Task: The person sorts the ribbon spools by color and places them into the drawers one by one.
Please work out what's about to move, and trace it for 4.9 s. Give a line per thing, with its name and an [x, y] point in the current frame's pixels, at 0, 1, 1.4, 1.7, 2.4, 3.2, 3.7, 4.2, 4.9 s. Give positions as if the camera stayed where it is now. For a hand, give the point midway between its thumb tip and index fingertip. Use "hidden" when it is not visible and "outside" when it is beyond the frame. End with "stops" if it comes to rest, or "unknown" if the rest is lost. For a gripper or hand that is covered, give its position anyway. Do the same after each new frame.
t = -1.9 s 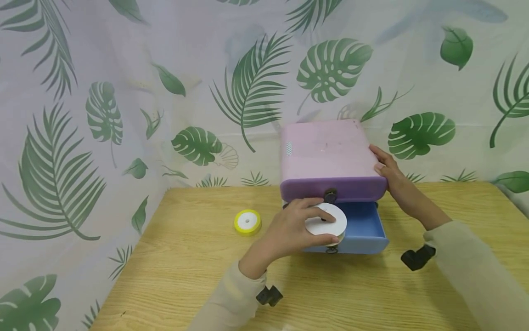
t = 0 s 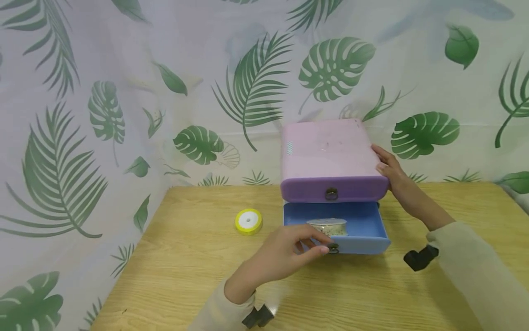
blue drawer: [336, 236] [336, 236] [336, 236] [336, 236] [336, 236] [336, 236] [336, 234] [334, 227] [333, 216]
left hand: [332, 242] [333, 256] [329, 241] [330, 239] [333, 244] [337, 250] [342, 247] [340, 232] [339, 219]

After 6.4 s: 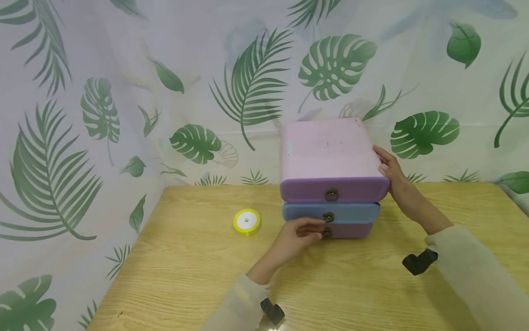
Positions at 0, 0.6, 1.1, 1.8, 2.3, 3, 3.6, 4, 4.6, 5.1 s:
left hand: [327, 223] [326, 229] [329, 230] [327, 231] [327, 230] [331, 229] [336, 230] [336, 230] [336, 231] [338, 239]

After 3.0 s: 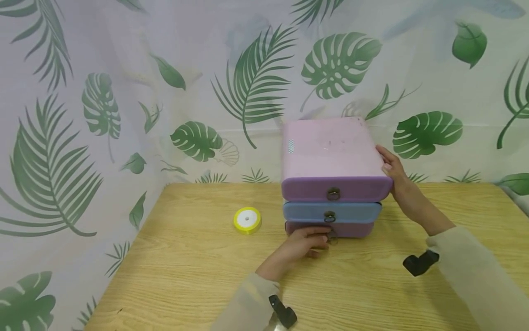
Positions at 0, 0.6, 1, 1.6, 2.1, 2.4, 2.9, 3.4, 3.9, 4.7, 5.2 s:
purple drawer: [330, 231] [330, 230] [330, 230] [330, 231] [331, 236] [332, 240] [333, 248] [334, 254] stops
left hand: [332, 229] [337, 229] [337, 229] [337, 231] [339, 239] [340, 245] [340, 254] [340, 264] [339, 267] [319, 255] [275, 219]

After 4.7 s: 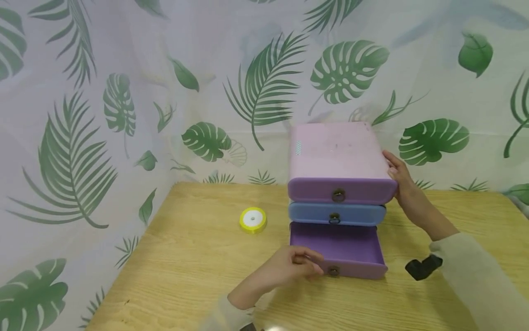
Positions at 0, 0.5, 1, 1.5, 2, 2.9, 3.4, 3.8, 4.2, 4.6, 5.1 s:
yellow ribbon spool: [253, 219] [253, 219] [253, 219] [254, 218] [254, 222] [266, 229] [291, 242] [313, 245] [325, 244] [327, 241] [338, 248]
left hand: [323, 255] [280, 219] [264, 209] [265, 214] [267, 218] [278, 229] [299, 240] [320, 243] [331, 241] [333, 239] [331, 236]

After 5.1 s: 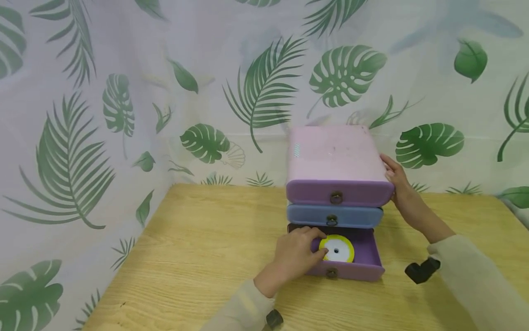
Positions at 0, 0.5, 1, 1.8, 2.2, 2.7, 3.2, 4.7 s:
purple drawer: [336, 260] [336, 260] [336, 260] [336, 260] [337, 258] [338, 257] [335, 254] [332, 237]
left hand: [329, 238] [335, 252] [335, 274] [338, 278] [339, 279] [344, 277] [341, 264] [338, 239]

